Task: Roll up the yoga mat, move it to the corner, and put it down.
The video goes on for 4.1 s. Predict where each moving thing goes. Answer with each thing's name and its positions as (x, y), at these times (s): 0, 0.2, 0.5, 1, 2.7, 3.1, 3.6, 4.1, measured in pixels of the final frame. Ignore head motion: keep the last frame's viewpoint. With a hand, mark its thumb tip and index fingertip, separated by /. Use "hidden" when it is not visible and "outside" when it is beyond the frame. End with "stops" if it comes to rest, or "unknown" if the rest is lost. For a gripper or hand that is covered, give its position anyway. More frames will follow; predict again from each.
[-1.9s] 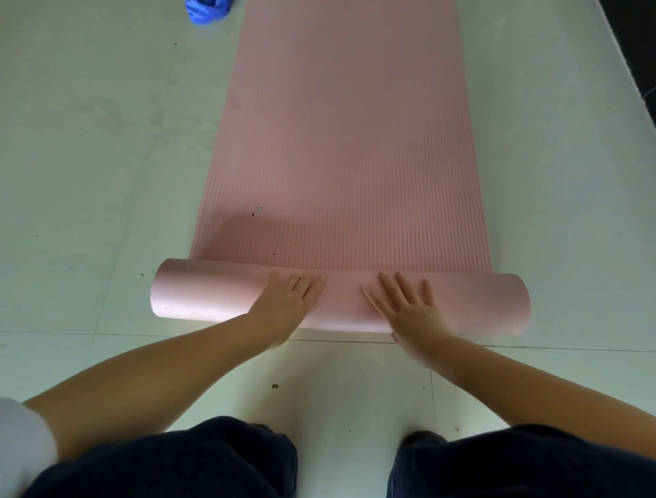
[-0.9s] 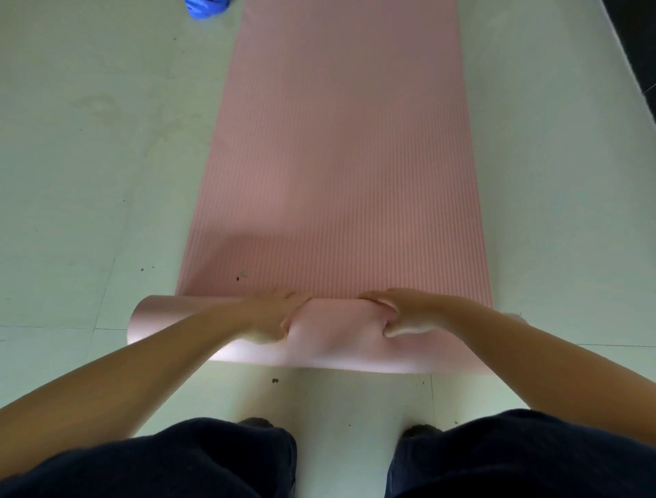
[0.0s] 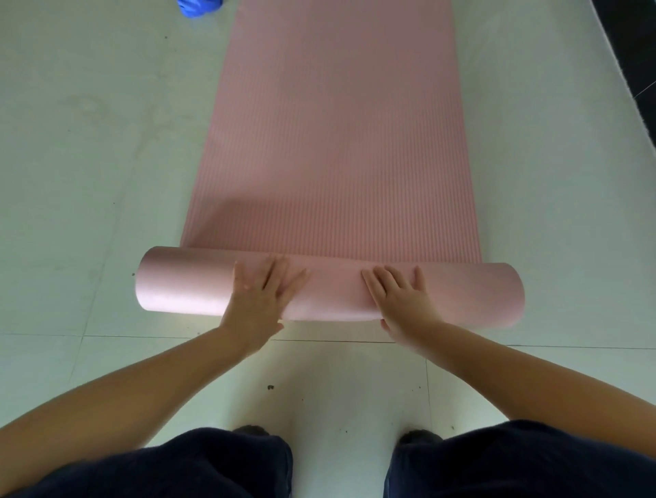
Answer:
pink yoga mat: (334, 190) (336, 181) (343, 203) (343, 199) (340, 195) (338, 192) (334, 199) (332, 209)
left hand: (282, 336)/(300, 265) (282, 303)/(307, 258) (293, 343)/(316, 309) (302, 289)/(298, 248) (300, 277)/(302, 238) (313, 316)/(333, 244) (300, 339)/(324, 272) (318, 330)/(341, 271)
right hand: (381, 313)/(366, 264) (387, 299)/(365, 262) (403, 344)/(374, 310) (402, 285)/(404, 254) (385, 272)/(394, 240) (363, 323)/(365, 262) (371, 331)/(344, 277) (378, 286)/(379, 245)

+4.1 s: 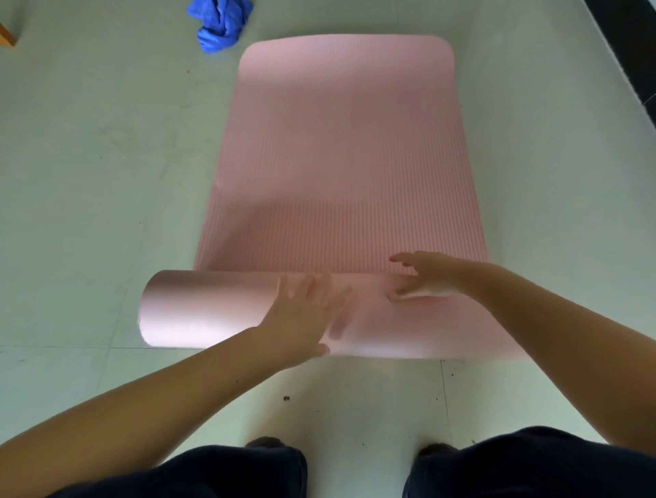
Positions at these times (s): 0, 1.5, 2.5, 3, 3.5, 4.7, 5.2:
pink yoga mat: (343, 221) (335, 240) (341, 287) (343, 251) (346, 238) (349, 167) (349, 154)
left hand: (332, 338)/(353, 280) (328, 351)/(338, 276) (314, 372)/(334, 294) (334, 280)/(328, 227) (310, 285)/(326, 216) (324, 163)/(323, 133) (210, 123)/(196, 147)
right hand: (390, 295)/(390, 255) (402, 281)/(399, 244) (399, 360)/(368, 303) (384, 281)/(386, 234) (393, 286)/(374, 217) (367, 212)/(345, 172) (355, 174)/(342, 125)

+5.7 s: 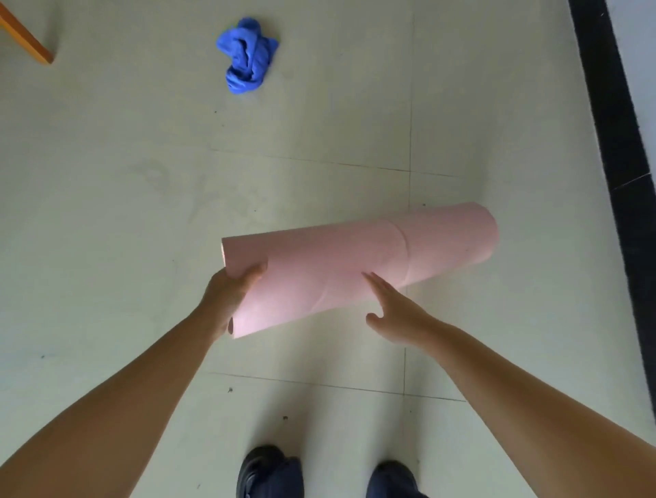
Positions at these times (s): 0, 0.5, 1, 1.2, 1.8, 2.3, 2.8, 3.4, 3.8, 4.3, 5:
pink yoga mat: (359, 263) (379, 275) (322, 434) (315, 469) outside (307, 491) outside hidden hidden hidden hidden
left hand: (268, 261)/(260, 266) outside/(365, 451) outside/(234, 456) (115, 353)/(59, 316) outside/(273, 435) outside/(198, 444) unknown
right hand: (369, 315)/(361, 270) (603, 302)/(563, 240) outside/(408, 392) outside/(390, 403) outside/(355, 401) outside/(403, 496) unknown

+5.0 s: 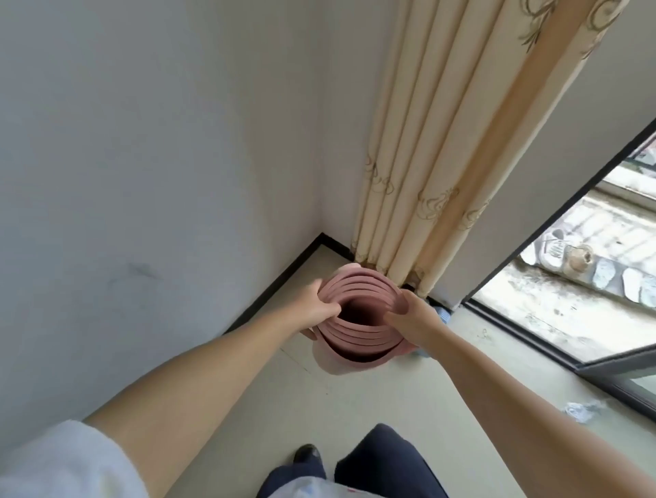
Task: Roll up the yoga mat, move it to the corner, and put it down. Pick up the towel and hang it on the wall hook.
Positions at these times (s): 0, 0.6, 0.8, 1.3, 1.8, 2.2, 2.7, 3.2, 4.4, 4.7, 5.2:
pink yoga mat: (359, 316) (338, 213) (332, 207) (334, 206) (330, 190) (327, 194) (327, 194) hidden hidden hidden hidden
left hand: (338, 307)/(329, 282) (328, 187)/(315, 191) (321, 183)/(312, 182) (325, 185)/(312, 183) (319, 171)/(306, 173) (312, 179)/(302, 173) (260, 215)/(239, 207) outside unknown
right hand: (384, 311)/(388, 293) (350, 190)/(357, 188) (341, 187)/(351, 186) (338, 187)/(352, 186) (341, 171)/(345, 172) (337, 173)/(335, 160) (286, 200)/(273, 185) outside unknown

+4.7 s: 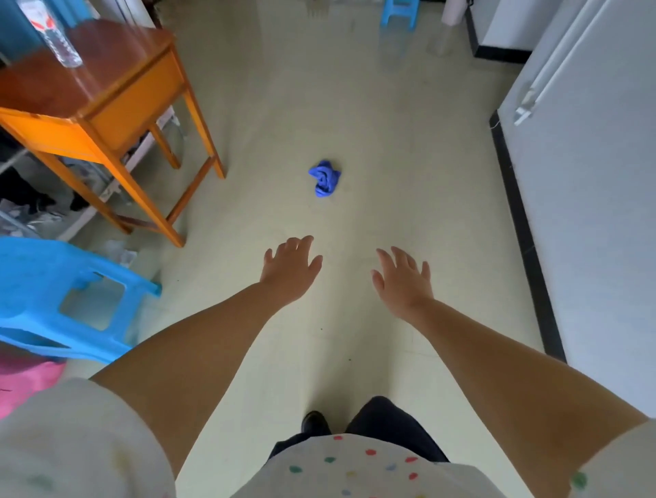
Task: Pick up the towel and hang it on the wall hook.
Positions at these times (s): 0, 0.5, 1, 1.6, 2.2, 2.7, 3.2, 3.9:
blue towel: (325, 178) (325, 178) (325, 178) (325, 178) (325, 178) (325, 172) (334, 112) outside
left hand: (316, 255)/(309, 236) (288, 149)/(282, 141) (273, 94)/(269, 91) (303, 73)/(303, 72) (318, 143)/(319, 141) (315, 169)/(316, 171) (329, 108)/(336, 105) outside
right hand: (377, 269)/(381, 248) (335, 163)/(339, 151) (316, 106)/(321, 100) (334, 79)/(341, 79) (328, 145)/(333, 145) (332, 172)/(334, 173) (337, 110)/(340, 110) outside

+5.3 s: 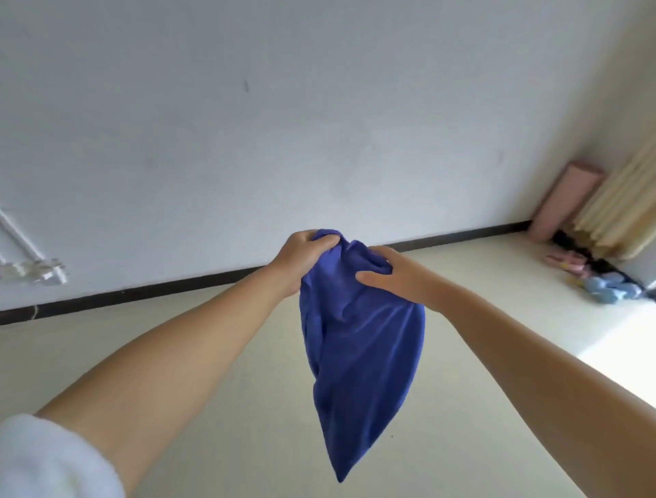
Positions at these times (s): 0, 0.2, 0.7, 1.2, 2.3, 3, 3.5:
blue towel: (359, 334) (457, 344) (638, 278) (635, 230) outside outside outside
left hand: (336, 241)/(346, 244) (482, 226)/(480, 240) (637, 277)/(620, 278) (614, 221)/(611, 226) outside outside outside
right hand: (357, 274)/(358, 261) (468, 269)/(477, 280) outside outside outside outside outside

